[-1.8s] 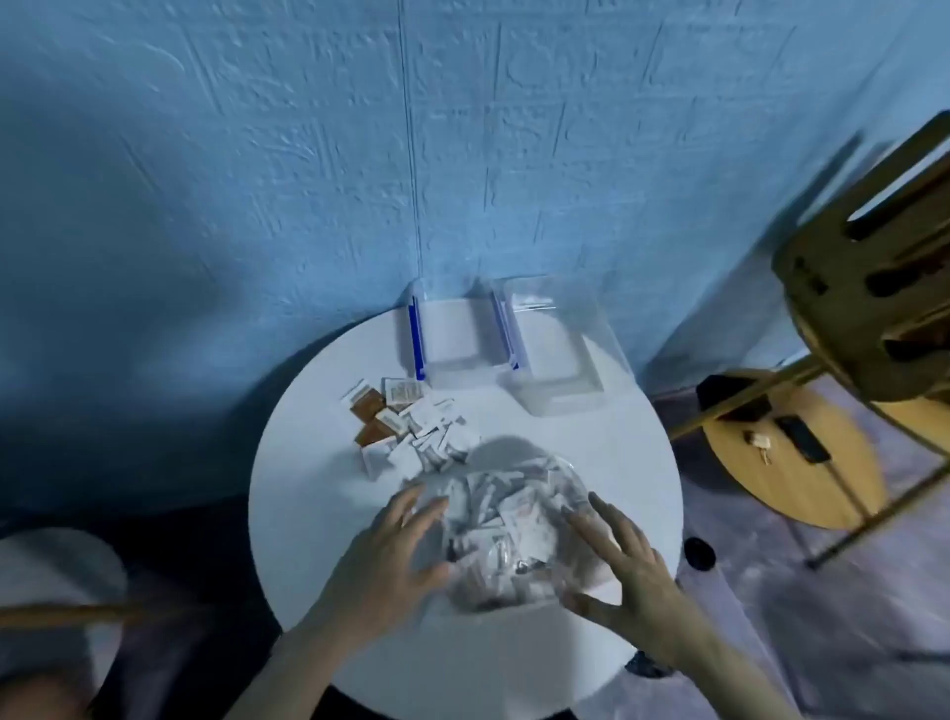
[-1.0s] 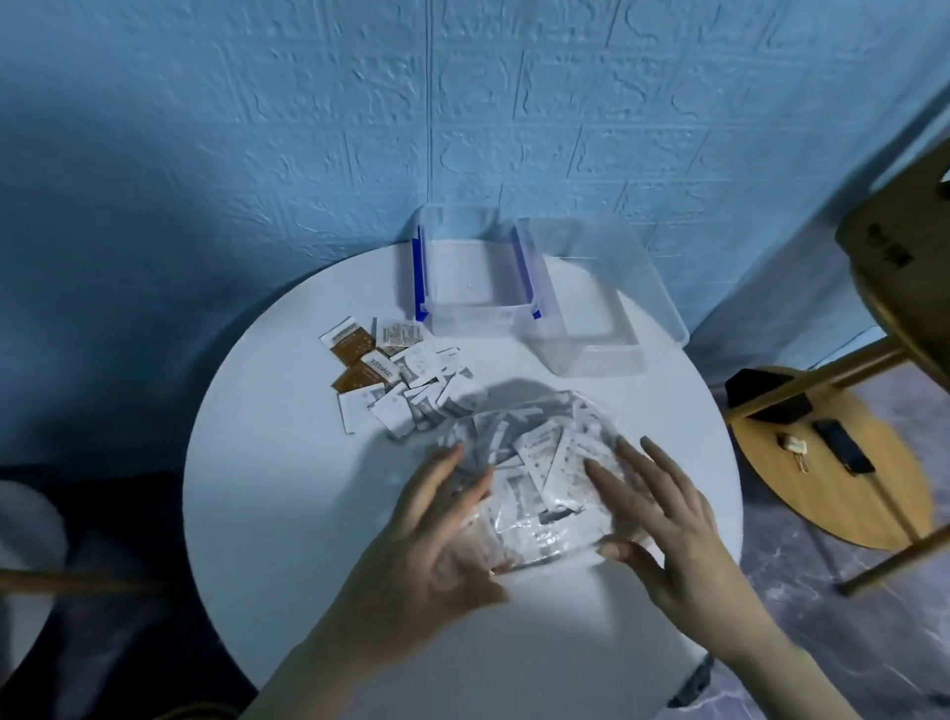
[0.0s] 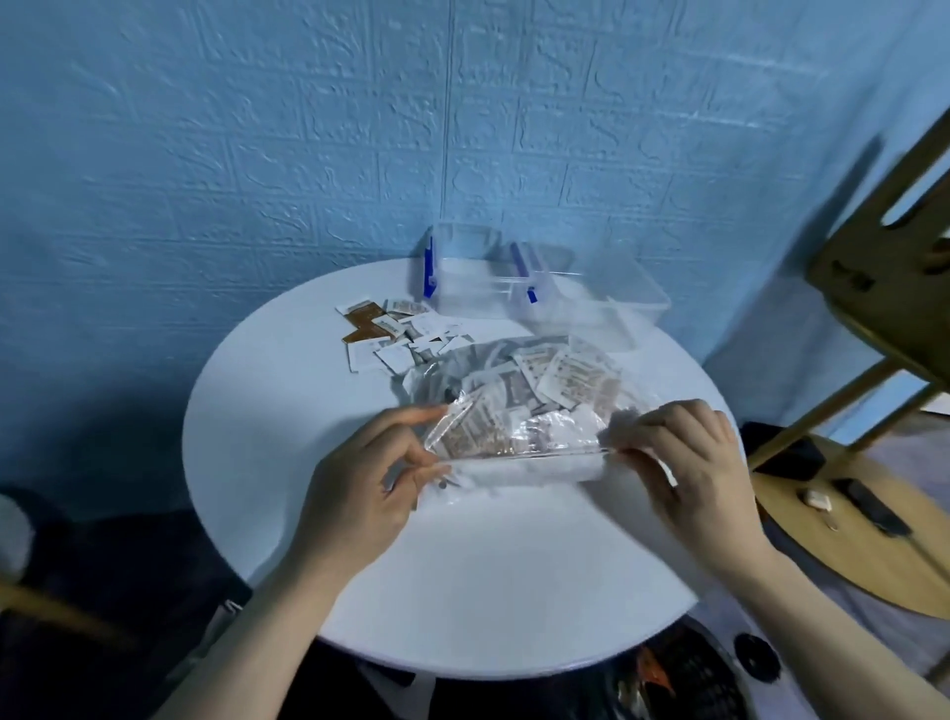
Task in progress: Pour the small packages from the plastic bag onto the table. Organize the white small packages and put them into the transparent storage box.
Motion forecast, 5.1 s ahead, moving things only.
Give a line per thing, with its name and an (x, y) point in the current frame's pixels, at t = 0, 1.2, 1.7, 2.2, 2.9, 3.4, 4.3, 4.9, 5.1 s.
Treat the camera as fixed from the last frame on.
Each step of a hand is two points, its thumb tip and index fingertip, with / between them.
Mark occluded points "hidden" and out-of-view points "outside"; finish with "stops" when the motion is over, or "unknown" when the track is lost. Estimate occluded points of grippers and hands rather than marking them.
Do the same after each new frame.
clear plastic bag of packets: (527, 404) (516, 394) (516, 373) (511, 376) (508, 365) stops
stack of white sugar packets: hidden hidden hidden hidden hidden (482, 471) (469, 483) (431, 478) (441, 487)
white sugar packet: hidden hidden hidden (524, 477) (529, 514) (538, 516) (577, 489) (602, 478) (584, 476)
left hand: (446, 457)/(424, 464) (513, 459)/(457, 323) (496, 472)/(513, 397) (478, 520)/(481, 487) (508, 535)/(500, 526) (485, 508)/(474, 454) (486, 522)/(463, 455) (457, 493)/(446, 484) (440, 491)/(448, 470)
right hand: (621, 442)/(608, 435) (533, 479)/(590, 348) (527, 492)/(550, 400) (549, 505)/(545, 484) (540, 555)/(541, 519) (543, 557)/(553, 500) (560, 515)/(560, 478) (596, 482)/(595, 479) (580, 497)/(584, 464)

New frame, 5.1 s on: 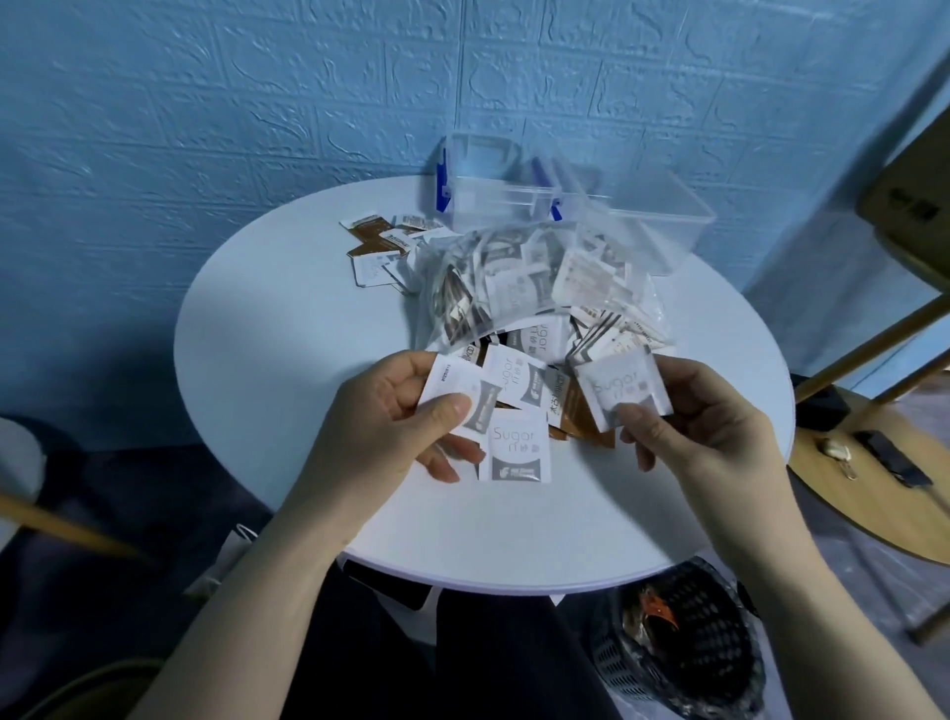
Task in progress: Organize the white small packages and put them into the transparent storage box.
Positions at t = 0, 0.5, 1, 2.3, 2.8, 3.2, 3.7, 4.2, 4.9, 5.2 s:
stack of white sugar packets: (460, 396) (466, 391) (468, 393) (460, 413) (458, 412) (459, 410) (461, 407) (455, 395) (463, 403) (480, 425)
white sugar packet: (623, 387) (568, 387) (492, 404) hidden hidden hidden hidden hidden hidden hidden
white sugar packet: (515, 445) (515, 445) (515, 445) (514, 447) (537, 431) (558, 423) (539, 422) (500, 418) hidden hidden
white sugar packet: (520, 377) (520, 377) (520, 377) (520, 377) (520, 377) (520, 377) (520, 377) (520, 377) (545, 401) (496, 436)
left hand: (458, 401)/(468, 378) (453, 400)/(462, 367) (462, 392)/(470, 369) (465, 408)/(463, 378) (472, 426)/(461, 377) (472, 418)/(457, 378) (467, 422)/(448, 387) (461, 419)/(445, 380) (468, 426)/(452, 385) (493, 454)/(484, 406)
right hand: (618, 409)/(623, 375) (567, 404)/(586, 395) (534, 426)/(497, 402) (507, 486)/(538, 419) (518, 458)/(556, 410) (550, 442)/(547, 416) (549, 437)/(559, 433) (535, 434)/(530, 422) (563, 403)/(574, 371) (510, 432)/(511, 396)

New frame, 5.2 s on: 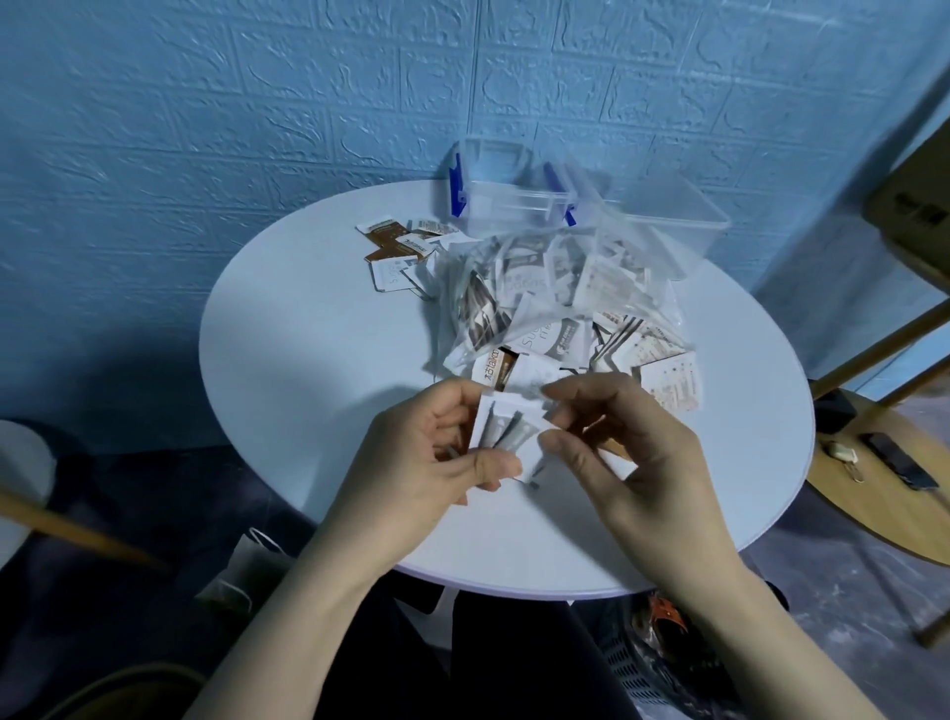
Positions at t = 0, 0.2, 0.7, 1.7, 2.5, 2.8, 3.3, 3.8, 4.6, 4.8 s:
stack of white sugar packets: (511, 430) (532, 452) (528, 446) (518, 445) (522, 453) (519, 445) (513, 436) stops
white sugar packet: (537, 376) (541, 386) (532, 421) hidden hidden hidden hidden hidden hidden hidden
white sugar packet: hidden hidden (537, 379) (547, 387) (538, 458) hidden hidden hidden hidden hidden
white sugar packet: hidden hidden hidden hidden (556, 386) (551, 380) (545, 380) (586, 342) (533, 434) (528, 435)
left hand: (522, 460)/(515, 412) (536, 468)/(523, 420) (530, 462)/(523, 410) (514, 454)/(519, 410) (519, 461)/(528, 417) (515, 459)/(525, 408) (504, 454)/(514, 414) (503, 449)/(514, 408) (520, 448)/(516, 395) (519, 452)/(515, 398)
right hand: (542, 438)/(545, 403) (561, 410)/(563, 382) (558, 413)/(558, 429) (582, 419)/(590, 410) (556, 461)/(567, 460) (551, 399)/(568, 356) (538, 413)/(551, 354) (613, 346)/(617, 359) (548, 441)/(565, 423) (557, 440)/(574, 452)

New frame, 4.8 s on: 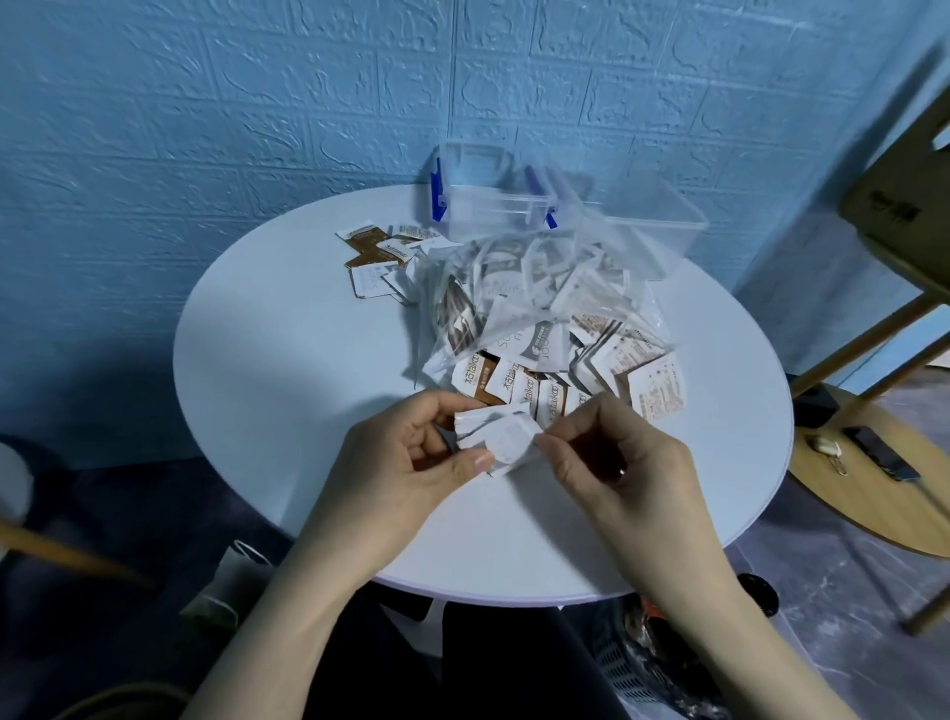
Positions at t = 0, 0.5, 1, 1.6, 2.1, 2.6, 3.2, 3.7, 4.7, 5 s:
white sugar packet: (542, 346) (547, 338) (539, 351) (557, 438) (591, 436) (529, 457) (521, 446) hidden hidden hidden
left hand: (499, 458)/(493, 404) (490, 463)/(497, 423) (491, 460)/(493, 403) (489, 451)/(493, 402) (492, 458)/(492, 402) (509, 479)/(495, 405) (500, 465)/(498, 410) (507, 470)/(497, 399) (505, 476)/(513, 434) (512, 473)/(517, 424)
right hand: (536, 445)/(553, 456) (545, 352)/(558, 312) (556, 342)/(562, 340) (553, 466)/(573, 434) (595, 434)/(605, 432) (550, 477)/(577, 491) (532, 469)/(545, 419) (502, 468)/(512, 424) (511, 470)/(520, 447) (646, 251)/(638, 228)

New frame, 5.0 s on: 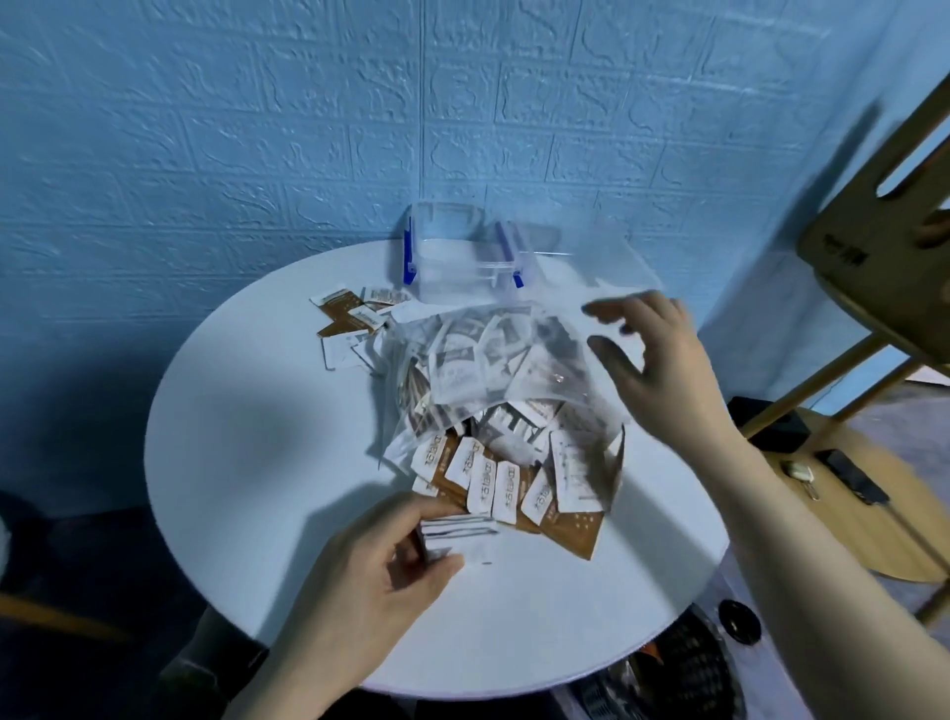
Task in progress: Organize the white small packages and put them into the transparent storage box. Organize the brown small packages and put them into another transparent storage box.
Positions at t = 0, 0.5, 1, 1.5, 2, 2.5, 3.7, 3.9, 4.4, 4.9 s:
large clear storage box: (591, 276) (628, 291) (686, 359) stops
stack of white sugar packets: (459, 537) (529, 437) (566, 423) (604, 384) (662, 314) (608, 312) (592, 314) stops
brown sugar packet: (579, 471) (579, 471) (579, 471) (579, 471) (579, 471) (579, 471) (579, 471) (579, 471) (586, 496) (617, 481)
left hand: (467, 562)/(469, 519) (538, 471)/(525, 419) (567, 457)/(564, 400) (602, 423)/(584, 345) (657, 363)/(629, 290) (685, 429)/(671, 436) (672, 454)/(677, 431) (559, 500)/(573, 485) (494, 570)/(489, 514) (488, 550)/(489, 507)
right hand: (591, 338)/(585, 314) (643, 336)/(631, 329) (702, 440)/(685, 430) (611, 401)/(592, 377) (661, 338)/(659, 320) (603, 323)/(589, 309) (696, 293)/(697, 281) (714, 436)/(717, 424) (559, 535)/(602, 479) (629, 491)/(624, 513)

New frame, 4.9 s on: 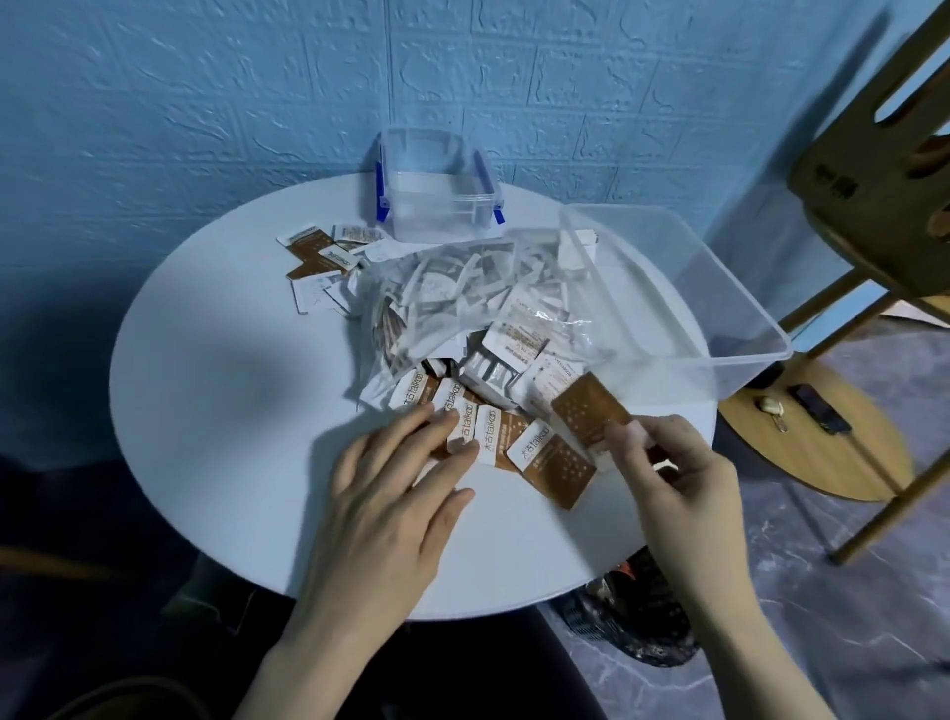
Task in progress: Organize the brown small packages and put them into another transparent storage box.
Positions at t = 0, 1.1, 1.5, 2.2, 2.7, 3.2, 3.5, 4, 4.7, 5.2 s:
brown sugar packet: (597, 416) (427, 487) (418, 479) (434, 481) (424, 477) (432, 481) (435, 483) (432, 472) stops
brown sugar packet: (551, 463) (546, 476) (475, 494) (441, 496) (431, 489) hidden hidden hidden hidden hidden
brown sugar packet: (608, 419) (608, 419) (608, 419) (599, 424) (599, 461) (448, 500) (450, 499) (441, 482) hidden hidden
brown sugar packet: (502, 438) (502, 438) (502, 438) (502, 438) (502, 438) (495, 437) (504, 442) (555, 449) (451, 503) (436, 503)
left hand: (468, 486)/(470, 445) (431, 500)/(430, 452) (433, 468)/(430, 467) (446, 516)/(445, 470) (438, 511)/(437, 450) (444, 520)/(435, 444) (449, 527)/(442, 443) (435, 510)/(432, 448) (454, 535)/(438, 448) (434, 523)/(434, 437)
right hand: (608, 426)/(603, 446) (535, 462)/(549, 455) (493, 500)/(520, 508) (591, 437)/(635, 430) (612, 467)/(626, 448) (497, 454)/(508, 444) (494, 470)/(491, 398) (560, 441)/(582, 449) (463, 511)/(476, 488) (476, 463)/(471, 394)

